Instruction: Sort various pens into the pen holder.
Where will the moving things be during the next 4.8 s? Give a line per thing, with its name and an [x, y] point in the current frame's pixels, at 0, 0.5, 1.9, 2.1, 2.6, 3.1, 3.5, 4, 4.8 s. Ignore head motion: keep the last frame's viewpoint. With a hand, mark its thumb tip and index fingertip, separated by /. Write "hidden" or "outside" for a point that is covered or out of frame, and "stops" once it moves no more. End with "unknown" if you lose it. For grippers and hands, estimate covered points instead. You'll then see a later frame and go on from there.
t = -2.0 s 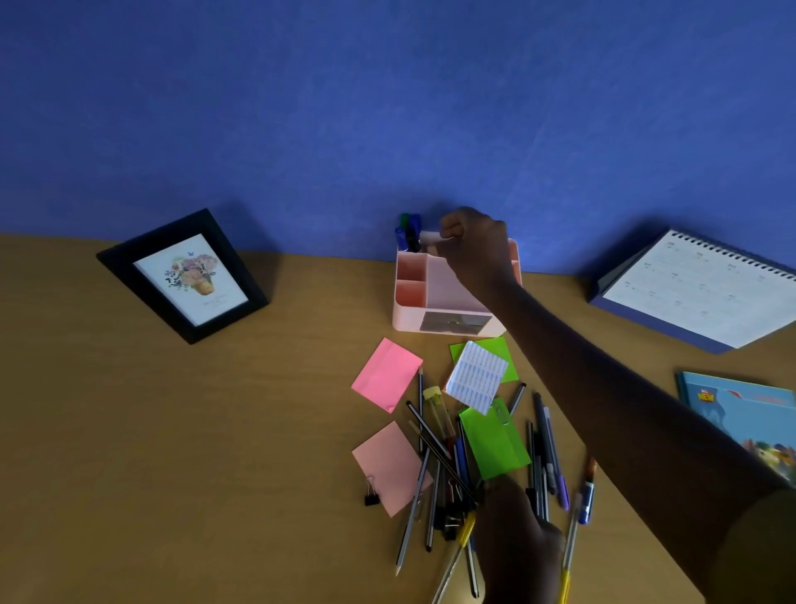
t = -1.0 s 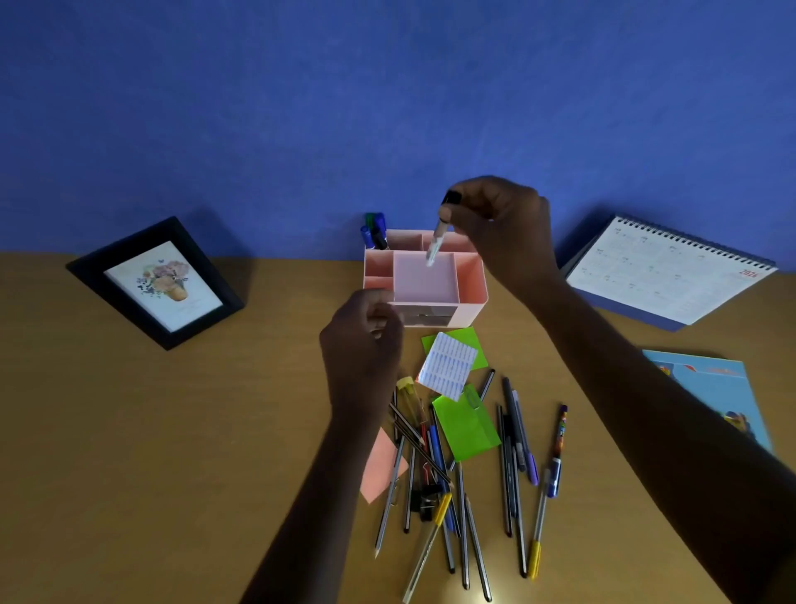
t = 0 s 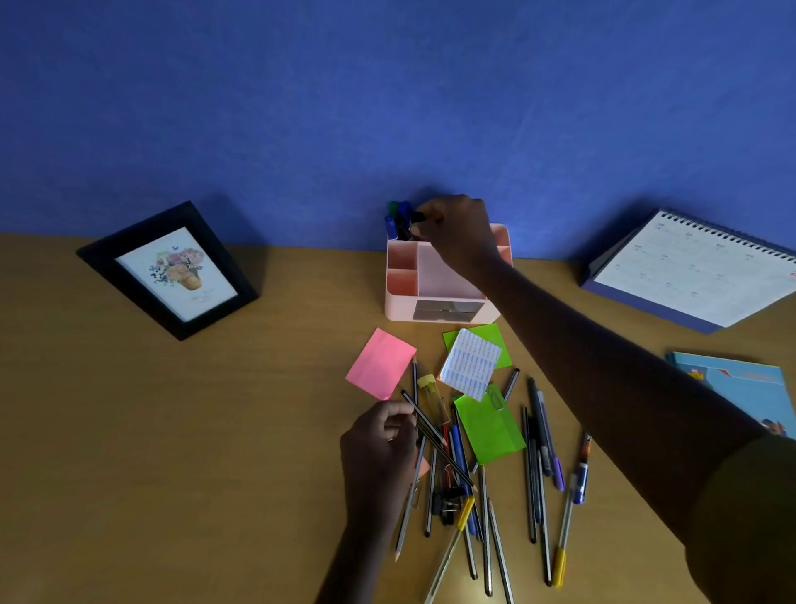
purple pen: [551, 443] [551, 443] [546, 437] [572, 437] [572, 406] [407, 261] [392, 242] stops
multicolored pen with blue cap: [582, 468] [582, 468] [582, 468] [582, 468] [582, 468] [582, 468] [589, 453] [608, 432] [454, 231]
left hand: [407, 418]/[413, 410] [408, 423]/[412, 414] [558, 478]/[565, 467] [564, 465]/[580, 439] [571, 406]/[578, 378] [398, 245]/[400, 228] [392, 222]/[383, 208] [391, 233]/[385, 229] [374, 248]/[370, 238]
right hand: [418, 221]/[421, 224] [453, 236]/[453, 242] [569, 479]/[571, 491] [589, 479]/[591, 484] [606, 438]/[601, 419] [605, 472]/[606, 470] [587, 471]/[597, 479] [601, 458]/[607, 461] [468, 221]/[483, 200]

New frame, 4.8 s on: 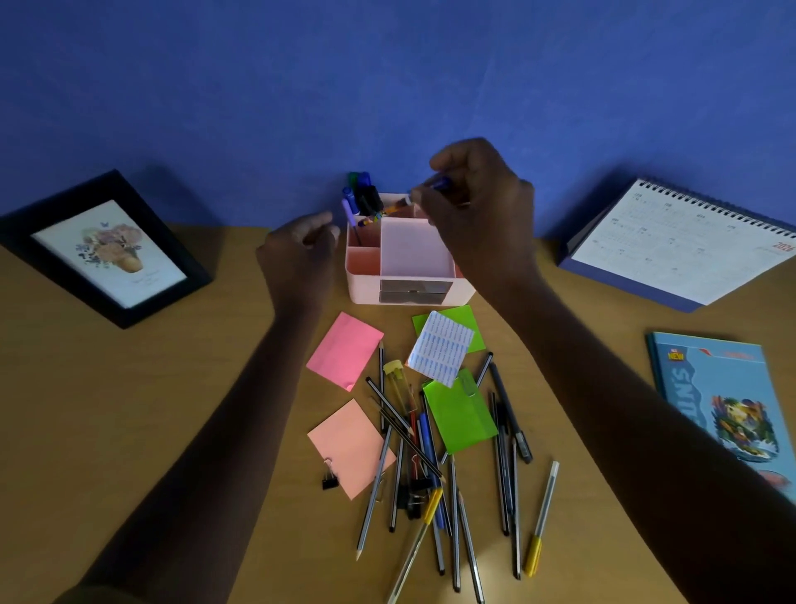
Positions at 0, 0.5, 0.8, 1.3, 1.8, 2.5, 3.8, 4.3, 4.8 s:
multicolored pen with blue cap: [410, 199] [365, 215] [356, 217] stops
clear pen with yellow cap: [542, 518] [542, 518] [542, 518] [542, 518] [542, 518] [609, 463] [372, 217] [358, 219] [357, 218]
left hand: [330, 223]/[326, 212] [325, 306]/[318, 293] [357, 352]/[355, 337] [406, 390]/[407, 378] [522, 480]/[522, 477] [502, 452]/[522, 446] unknown
right hand: [425, 187]/[442, 163] [366, 200]/[372, 180] [348, 202]/[362, 192] [429, 266]/[435, 256] [546, 521]/[553, 521] [599, 477]/[612, 490] [362, 211]/[378, 218] [372, 209]/[368, 219] [461, 224]/[451, 221]

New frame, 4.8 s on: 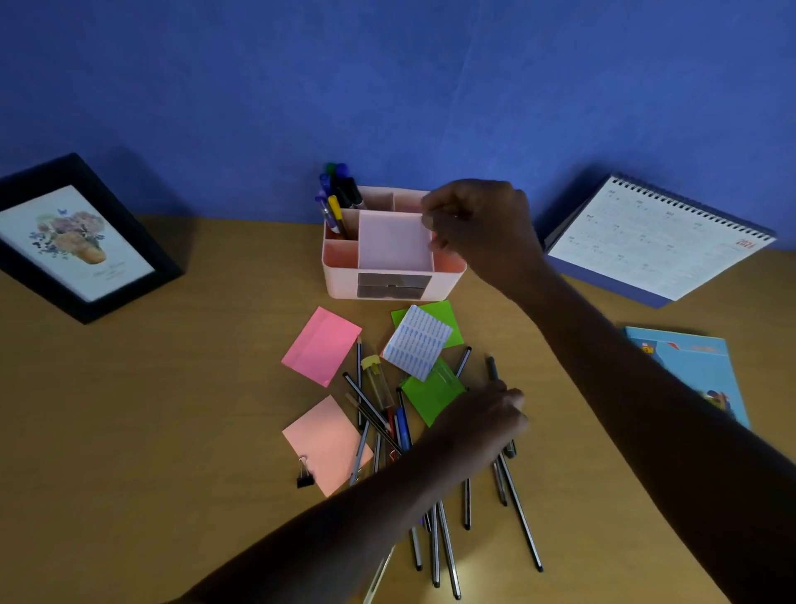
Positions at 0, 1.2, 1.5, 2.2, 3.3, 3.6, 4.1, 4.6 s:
dark gray pen: [501, 406] [443, 261] [365, 182] [335, 214] stops
blue ballpoint pen: [403, 432] [403, 432] [403, 432] [403, 432] [403, 432] [403, 432] [416, 456] [459, 471]
clear pen with yellow cap: [379, 573] [379, 573] [379, 573] [379, 573] [406, 517] [403, 522] [396, 520] [388, 489]
left hand: [482, 421]/[505, 427] [409, 283]/[415, 272] [368, 315]/[374, 304] [345, 348]/[351, 337] [412, 516]/[405, 494] [412, 527]/[402, 501] [404, 522]/[398, 499] [390, 488]/[396, 478]
right hand: [438, 216]/[429, 213] [466, 241]/[464, 232] [387, 157]/[385, 159] [335, 204]/[344, 207] [426, 530]/[420, 532] [426, 532]/[422, 520] [427, 510]/[433, 505] [480, 520]/[479, 535]

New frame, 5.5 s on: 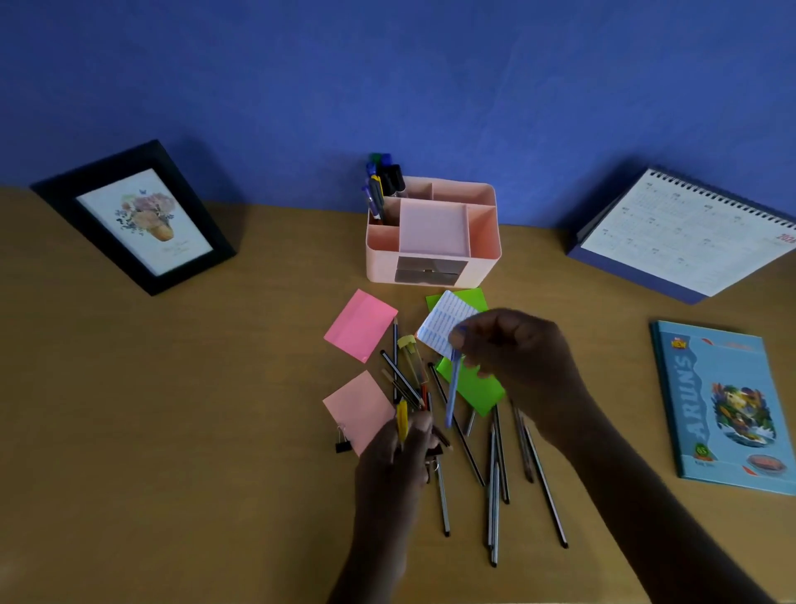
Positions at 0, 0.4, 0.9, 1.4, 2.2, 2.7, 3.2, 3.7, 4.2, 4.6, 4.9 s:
blue ballpoint pen: [454, 377] [404, 173] [386, 197] [381, 194] [381, 194] hidden hidden hidden hidden hidden hidden
clear pen with yellow cap: [403, 430] [412, 431] [422, 453] [410, 387] [402, 177] [384, 199] stops
clear pen with black cap: [522, 443] [522, 443] [522, 443] [522, 443] [522, 443] [522, 443] [522, 443] [522, 443] [522, 443] [517, 403] [527, 424]
left hand: [426, 417]/[432, 426] [421, 432]/[421, 417] [430, 441]/[426, 418] [417, 371]/[414, 356] [393, 354]/[387, 337] [337, 411]/[339, 392] [330, 425]/[328, 408] [359, 445]/[358, 427] [433, 477]/[435, 458] [498, 484]/[505, 467] [504, 477]/[511, 460]
right hand: [457, 340]/[459, 337] [418, 145]/[420, 151] [391, 185]/[391, 186] [402, 259]/[404, 269] [414, 144]/[413, 136] [377, 183]/[383, 184] [411, 185]/[402, 194] [513, 347]/[508, 337] [557, 447]/[554, 438] [514, 400]/[524, 394] [527, 387]/[530, 393]

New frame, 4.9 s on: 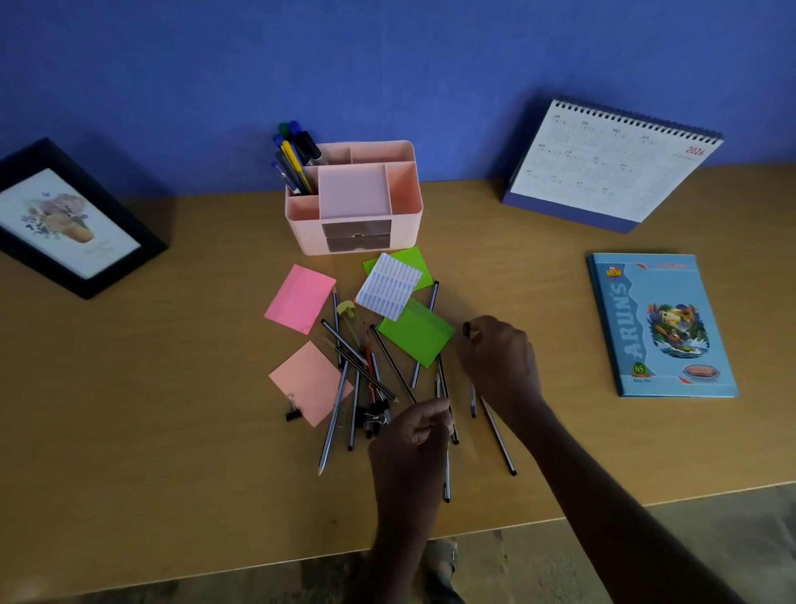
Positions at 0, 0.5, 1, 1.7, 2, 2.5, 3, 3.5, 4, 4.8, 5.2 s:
clear pen with black cap: [470, 369] [433, 315] [317, 132] [301, 175] stops
green sticky note with paper clip: [418, 333] [418, 333] [418, 333] [418, 333] [418, 333] [433, 332] [445, 334] stops
gray striped pencil: [375, 430] [375, 430] [375, 430] [375, 430] [375, 430] [375, 430] [375, 430] [389, 422] [399, 434] [409, 311] [385, 236]
left hand: [442, 418]/[447, 402] [426, 359]/[427, 345] [362, 376]/[361, 363] [313, 387]/[313, 376] [310, 393]/[310, 381] [306, 407]/[306, 395] [361, 427]/[359, 412] [366, 435]/[366, 421] [392, 424]/[389, 418] [417, 331]/[424, 315] [358, 275]/[358, 257]
right hand: [464, 333]/[468, 339] [434, 289]/[432, 269] [335, 100]/[333, 82] [305, 164]/[310, 161] [349, 212]/[346, 216] [440, 346]/[438, 330] [401, 421]/[405, 425] [397, 447]/[408, 449] [401, 465]/[407, 465] [422, 326]/[423, 298] [415, 201]/[412, 193]

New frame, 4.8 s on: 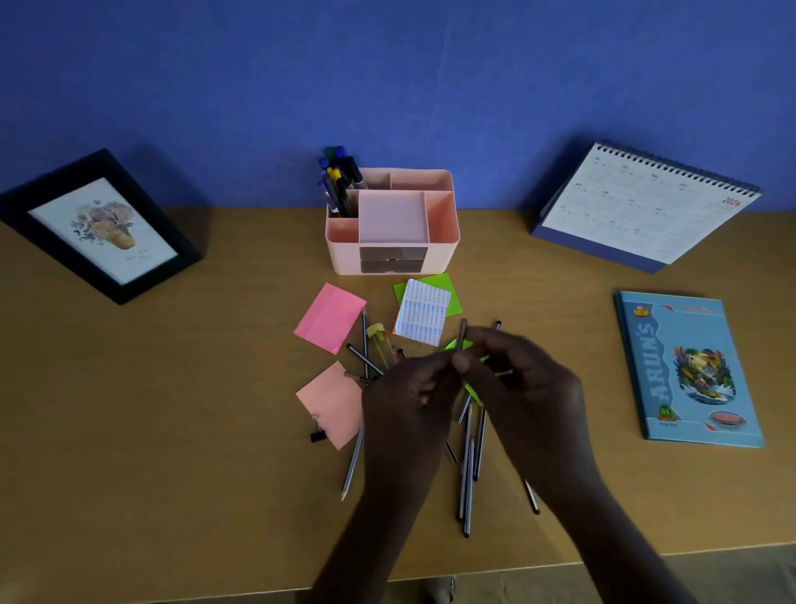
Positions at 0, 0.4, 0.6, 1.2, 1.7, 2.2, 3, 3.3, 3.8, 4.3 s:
gray striped pencil: [459, 349] [439, 274] [462, 178] [449, 187] stops
black pencil: [391, 393] [391, 393] [391, 393] [391, 393] [391, 393] [394, 389] [436, 320] [474, 182] [446, 203] [448, 205]
gray striped pencil: [367, 361] [367, 361] [367, 361] [367, 361] [367, 361] [367, 361] [367, 361] [367, 361] [377, 375] [381, 380]
left hand: [460, 367]/[468, 351] [401, 305]/[403, 287] [345, 318]/[346, 301] [367, 349]/[368, 332] [362, 368]/[363, 355] [394, 415]/[398, 400] [414, 347]/[418, 331] [358, 350]/[367, 333] [375, 381]/[382, 366] [373, 388]/[388, 375]
right hand: [467, 362]/[469, 334] [469, 240]/[467, 232] [495, 148]/[496, 148] [465, 164]/[463, 176] [471, 231]/[472, 220] [434, 415]/[428, 400] [462, 299]/[462, 282] [507, 153]/[504, 148] [472, 179]/[464, 180] [468, 236]/[465, 236]

